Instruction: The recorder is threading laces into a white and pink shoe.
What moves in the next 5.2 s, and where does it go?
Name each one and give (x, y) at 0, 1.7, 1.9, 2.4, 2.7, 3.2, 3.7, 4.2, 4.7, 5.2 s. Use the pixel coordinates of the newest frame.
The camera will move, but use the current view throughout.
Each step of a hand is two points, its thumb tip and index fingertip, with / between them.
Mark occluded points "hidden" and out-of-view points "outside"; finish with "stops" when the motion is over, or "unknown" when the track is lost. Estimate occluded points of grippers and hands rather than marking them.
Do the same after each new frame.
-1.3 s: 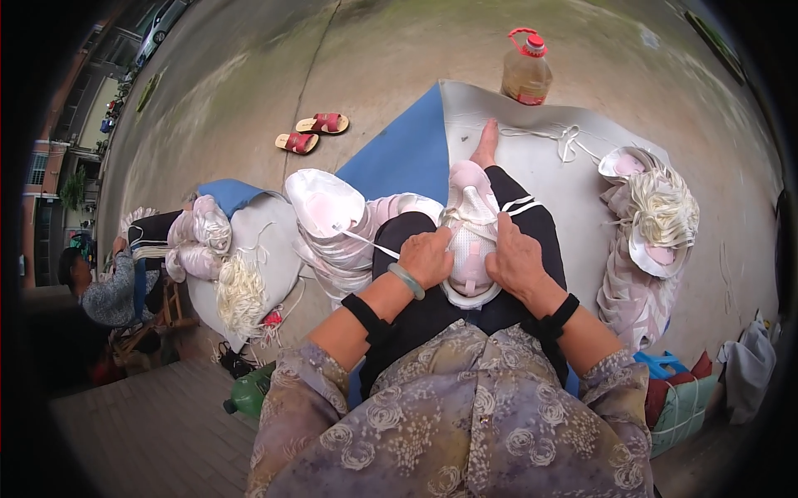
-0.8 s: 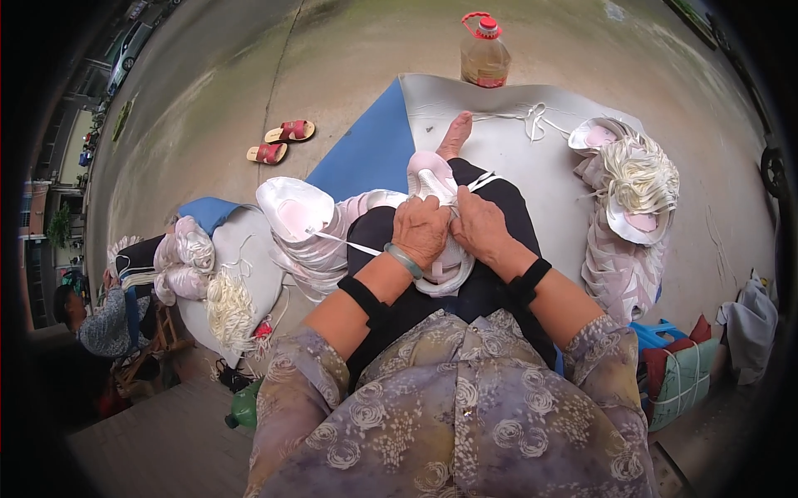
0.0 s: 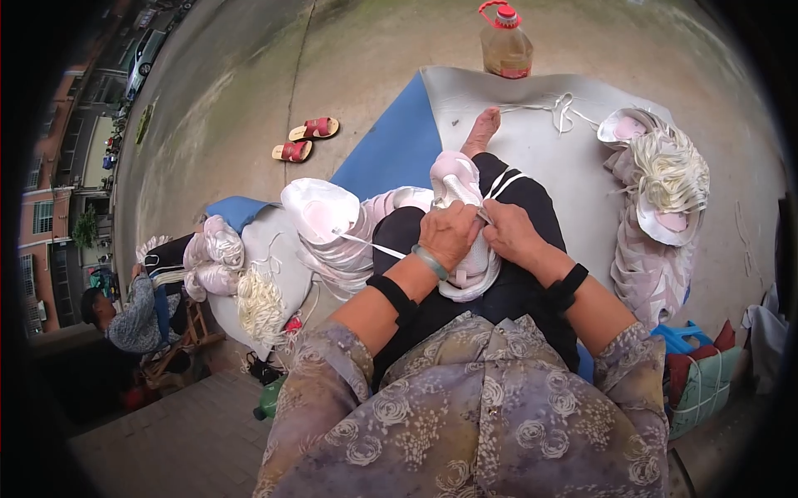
white and pink shoe: (464, 228) (459, 231) (459, 231) (459, 231) (459, 231) (459, 231) (459, 231) (459, 231) (459, 231) (457, 250)
white shoelace: (484, 209) (421, 236) (421, 247) (431, 244) (451, 223) (468, 226) (464, 229) (465, 235) (510, 234) (406, 166)
left hand: (477, 223)/(472, 215) (185, 315)/(201, 314) (172, 322)/(194, 324) (318, 243)/(321, 219) (350, 247)/(354, 234) (389, 254)/(390, 243) (461, 255)/(463, 248) (465, 260)/(468, 255) (480, 268)/(485, 251) (454, 218)/(467, 160)
right hand: (488, 226)/(490, 219) (556, 271)/(547, 267) (564, 284)/(549, 271) (484, 199)/(470, 204) (606, 277)/(600, 288) (585, 233)/(575, 242) (473, 247)/(464, 246) (479, 240)/(470, 243) unknown

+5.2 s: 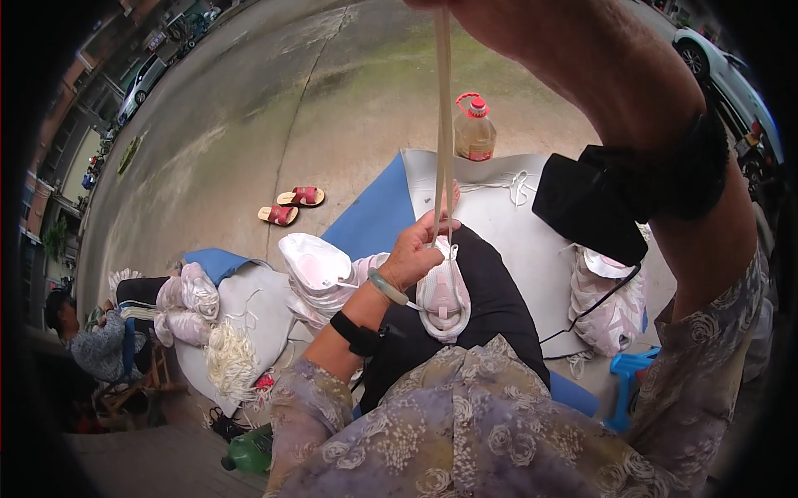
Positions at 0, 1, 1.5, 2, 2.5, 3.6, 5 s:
white shoelace: (444, 187) (458, 259) (460, 260) (471, 253) (469, 253) (474, 254) (462, 267)
left hand: (442, 255)/(452, 213) (475, 321)/(467, 322) (477, 323)/(468, 325) (471, 323)/(465, 324) (467, 324)/(462, 326) (469, 323)/(462, 326) (481, 318)/(473, 321)
right hand: outside (456, 257)/(456, 249) (467, 253)/(468, 250) (483, 237)/(484, 240) (479, 225)/(477, 231) (477, 218)/(488, 234) (438, 240)/(438, 238)

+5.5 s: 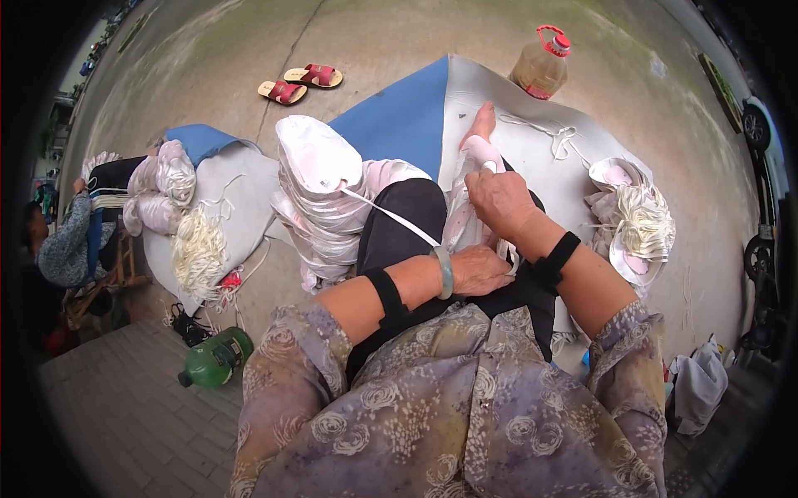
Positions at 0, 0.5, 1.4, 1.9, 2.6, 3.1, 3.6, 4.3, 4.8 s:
white shoelace: (499, 237) (499, 219) (492, 215) (487, 219) (494, 254) (482, 228) (480, 223) (491, 252) (494, 260)
left hand: (509, 282)/(493, 281) (506, 283)/(491, 282) (502, 281)/(483, 281) (493, 254)/(477, 275) (529, 336)/(494, 358) (459, 266)/(448, 261) (462, 273)/(449, 269) (525, 345)/(498, 343) (529, 359)/(513, 349)
right hand: (479, 194)/(480, 189) (487, 193)/(485, 200) (457, 180)/(462, 187) (486, 191)/(497, 183) (482, 183)/(492, 178) (486, 254)/(507, 239) (486, 251)/(499, 241) (477, 186)/(490, 174) (481, 182)/(490, 176)

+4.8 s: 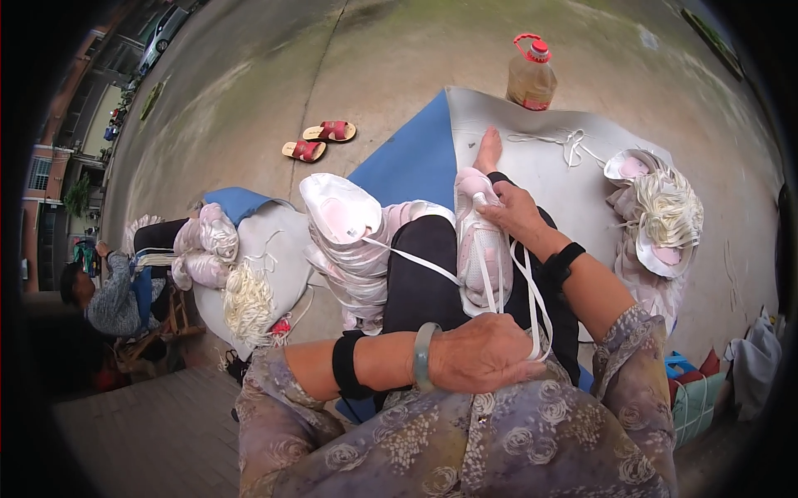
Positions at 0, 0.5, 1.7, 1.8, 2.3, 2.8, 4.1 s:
white shoelace: (499, 280) (499, 269) (512, 274) (508, 268) (547, 277) (504, 248) (484, 241)
left hand: (529, 371)/(516, 363) (571, 353)/(564, 337) (574, 381)/(554, 367) (576, 382)/(556, 368) (527, 364)/(535, 344) (426, 303)/(433, 290) (375, 246)/(374, 247)
right hand: (484, 207)/(494, 200) (493, 271)/(488, 242) (534, 239)/(527, 229) (506, 240)/(501, 230) (584, 227)/(570, 212) (630, 276)/(624, 274) (577, 275)/(584, 276)

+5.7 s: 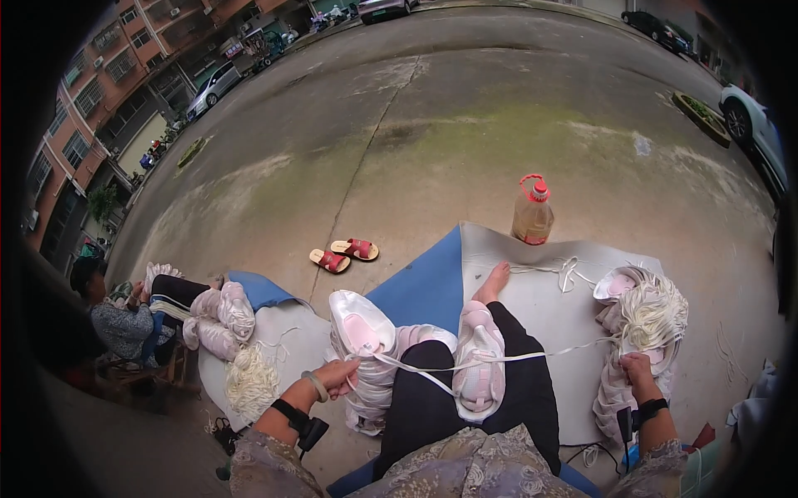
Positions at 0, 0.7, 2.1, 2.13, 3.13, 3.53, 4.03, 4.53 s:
white shoelace: (480, 361) (483, 354) (485, 357) (484, 358) (479, 350) (480, 343) stops
left hand: (349, 356)/(346, 383) (465, 377)/(461, 381) (435, 349)/(431, 343) (441, 355)/(437, 349) (464, 351)/(464, 344) (476, 352)/(476, 338) (474, 349)/(463, 329) (475, 367)/(468, 347)
right hand: (629, 358)/(629, 364) (508, 349)/(508, 352) (506, 362)/(512, 362) (507, 363)/(515, 363) (486, 381)/(485, 351) (485, 375)/(485, 347) (487, 368)/(484, 346) (482, 359)/(482, 352)

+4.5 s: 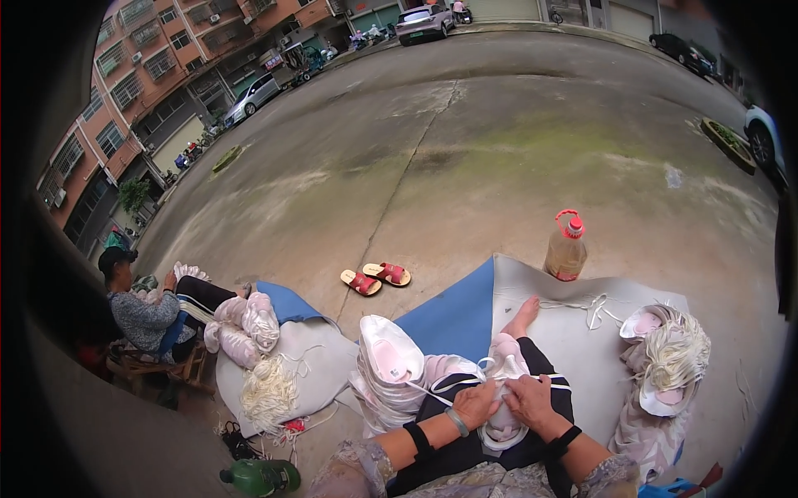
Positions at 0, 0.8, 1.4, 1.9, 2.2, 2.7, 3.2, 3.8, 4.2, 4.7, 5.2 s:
white shoelace: (504, 378) (502, 383) (500, 381) (500, 382) (510, 389) (508, 389) (509, 389) (509, 390) (519, 380) stops
left hand: (499, 403)/(493, 383) (492, 400)/(490, 392) (492, 397)/(492, 390) (489, 393)/(491, 374) (483, 395)/(486, 375) (479, 387)/(472, 372) (483, 387)/(485, 381) (489, 397)/(490, 383) (506, 395)/(508, 388) (508, 407)/(513, 396) (515, 396)/(516, 387)
right hand: (507, 396)/(508, 389) (495, 399)/(498, 396) (494, 397)/(499, 395) (493, 398)/(495, 394) (544, 423)/(551, 425) (590, 437)/(593, 426) (530, 417)/(535, 413) (559, 423)/(566, 411) (505, 411)/(523, 386) (523, 401)/(531, 392) (519, 405)/(526, 397)

